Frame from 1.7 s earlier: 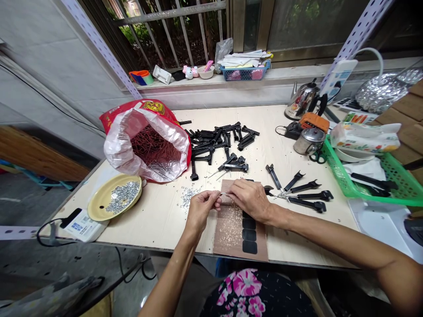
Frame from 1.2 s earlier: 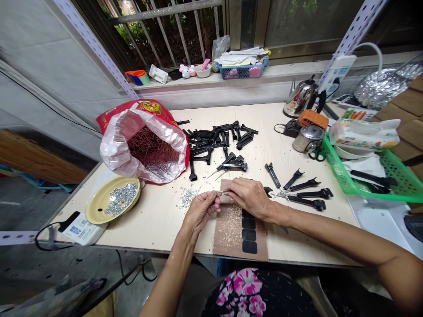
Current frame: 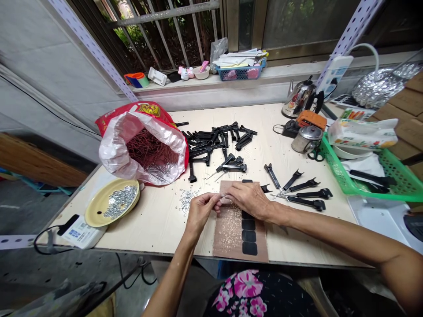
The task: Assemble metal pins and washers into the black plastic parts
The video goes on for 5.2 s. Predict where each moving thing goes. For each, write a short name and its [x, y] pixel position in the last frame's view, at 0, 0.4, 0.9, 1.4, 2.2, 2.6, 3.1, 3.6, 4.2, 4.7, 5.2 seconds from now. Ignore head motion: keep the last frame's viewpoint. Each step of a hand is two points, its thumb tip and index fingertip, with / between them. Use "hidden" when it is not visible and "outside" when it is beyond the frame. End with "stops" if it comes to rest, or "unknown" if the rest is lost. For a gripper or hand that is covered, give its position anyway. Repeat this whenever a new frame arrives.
black plastic part with metal pin: [252, 192] [253, 193] [256, 198] [274, 189] [269, 216] [271, 207] [291, 189] [308, 208] stops
black plastic part with metal pin: hidden hidden hidden hidden hidden hidden hidden hidden [218, 157] [224, 189] [241, 188]
left hand: [221, 195]/[222, 200] [222, 195]/[223, 200] [224, 196]/[223, 204] [231, 194]/[233, 188] [228, 194]/[229, 186] [228, 194]/[229, 187] [227, 194]/[228, 187] [226, 197]/[230, 190] [171, 199]/[173, 195] [184, 194]/[186, 194] [205, 193]/[206, 193]
right hand: [228, 194]/[229, 195] [230, 196]/[230, 196] [233, 197]/[232, 199] [256, 184]/[256, 185] [258, 206]/[256, 210] [258, 211]/[256, 214] [271, 187]/[269, 189] [255, 177]/[259, 179] [206, 149]/[201, 148] [204, 193]/[197, 191] [219, 192]/[216, 192]

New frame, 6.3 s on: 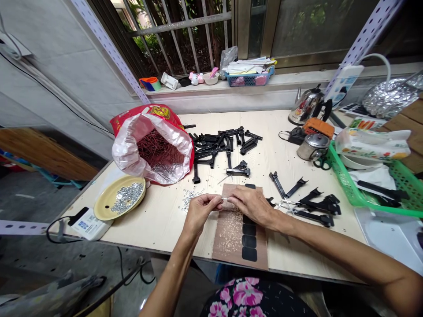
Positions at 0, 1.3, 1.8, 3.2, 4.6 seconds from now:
black plastic part with metal pin: [254, 202] [275, 207] [273, 219] hidden [301, 190]
black plastic part with metal pin: hidden [239, 170] [239, 170] [236, 174] [235, 186]
left hand: [222, 198]/[223, 201] [232, 201]/[233, 197] [233, 200]/[233, 197] [173, 200]/[177, 197] [201, 189]/[202, 189]
right hand: [230, 200]/[232, 202] [259, 210]/[259, 213] [256, 223]/[256, 223] [233, 175]/[230, 170] [215, 189]/[214, 188]

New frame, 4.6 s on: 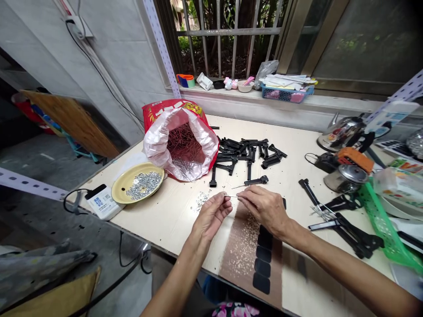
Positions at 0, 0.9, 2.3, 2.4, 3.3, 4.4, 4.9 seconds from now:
black plastic part with metal pin: [264, 202] [282, 213] [299, 222] [298, 218] [291, 246] [300, 203] [300, 203]
black plastic part with metal pin: [256, 181] [256, 181] [256, 181] [256, 181] [256, 181] [259, 180] [258, 211]
left hand: [226, 196]/[225, 196] [245, 200]/[244, 198] [258, 212]/[253, 200] [258, 213]/[255, 203] [256, 211]/[255, 202] [189, 204]/[192, 201] [190, 209]/[193, 203]
right hand: [242, 200]/[238, 197] [261, 205]/[259, 204] [287, 212]/[285, 212] [287, 218]/[285, 220] [276, 247]/[273, 250] [247, 180]/[240, 178] [238, 209]/[232, 204]

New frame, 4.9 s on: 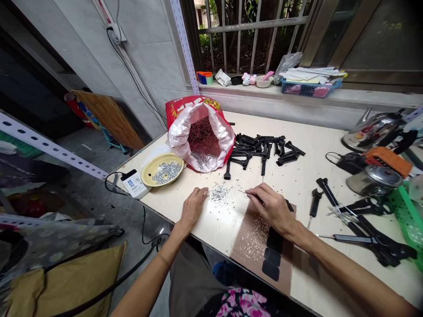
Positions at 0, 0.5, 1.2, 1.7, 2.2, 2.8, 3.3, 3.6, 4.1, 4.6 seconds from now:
black plastic part with metal pin: [271, 202] [276, 214] [287, 214] [293, 217] [294, 219] [298, 217] [300, 218] [301, 218] [302, 220] [315, 222]
left hand: [206, 195]/[209, 190] [211, 196]/[213, 196] [255, 198]/[252, 197] [255, 200]/[255, 201] [258, 202]/[258, 204] [263, 200]/[260, 205] [262, 201]/[261, 206] [263, 201]/[262, 207] [263, 201]/[263, 207] [266, 204]/[265, 200]
right hand: [252, 197]/[246, 192] [261, 209]/[253, 206] [264, 205]/[258, 201] [267, 207]/[266, 209] [268, 208]/[266, 211] [272, 207]/[270, 209] [271, 206]/[272, 210] [272, 207]/[271, 210] [274, 209]/[269, 207] [290, 209]/[284, 206]

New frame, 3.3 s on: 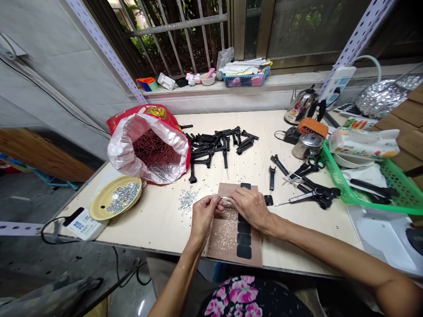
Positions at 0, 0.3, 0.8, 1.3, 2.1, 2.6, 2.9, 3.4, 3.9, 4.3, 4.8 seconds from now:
black plastic part with metal pin: [252, 201] [253, 201] [253, 203] [265, 199] [270, 198] [270, 211] [302, 199] [285, 189] stops
black plastic part with metal pin: [225, 158] [225, 158] [225, 158] [225, 158] [225, 158] [225, 158] [225, 158] [226, 156] [238, 168] [231, 197] [235, 205]
left hand: [220, 197]/[223, 202] [221, 197]/[224, 202] [222, 197]/[225, 202] [225, 198]/[227, 194] [222, 197]/[223, 190] [223, 197]/[223, 190] [221, 198]/[223, 191] [185, 204]/[187, 197] [177, 202]/[180, 201] [174, 201]/[177, 198] [180, 200]/[182, 198]
right hand: [230, 199]/[233, 201] [231, 199]/[233, 201] [232, 200]/[230, 200] [247, 195]/[243, 194] [252, 209]/[250, 213] [253, 215]/[251, 220] [274, 201]/[276, 203] [224, 172]/[225, 175] [219, 169]/[210, 164] [213, 198]/[205, 195] [220, 205]/[214, 203]

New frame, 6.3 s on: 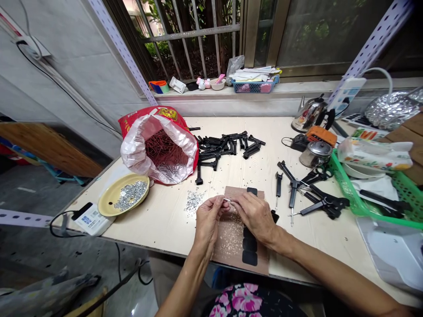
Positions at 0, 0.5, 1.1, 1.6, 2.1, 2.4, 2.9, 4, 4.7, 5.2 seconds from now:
black plastic part with metal pin: [254, 209] [252, 209] [267, 214] [273, 215] [285, 205] [280, 210] [281, 222] [315, 203] [306, 220] hidden
black plastic part: hidden hidden [252, 150] [252, 150] [252, 150] [252, 150] [252, 150] [252, 150] [247, 149] [214, 177]
left hand: [225, 198]/[224, 198] [226, 198]/[225, 197] [238, 204]/[239, 207] [243, 205]/[243, 207] [236, 203]/[236, 198] [234, 202]/[233, 195] [235, 201]/[233, 195] [232, 202]/[233, 198] [224, 179]/[225, 179] [215, 165]/[223, 166]
right hand: [234, 204]/[233, 204] [234, 205]/[229, 202] [249, 208]/[245, 207] [253, 210]/[248, 210] [262, 197]/[259, 198] [260, 215]/[259, 219] [259, 213]/[259, 219] [288, 199]/[289, 201] [248, 156]/[248, 156] [249, 139]/[248, 144]

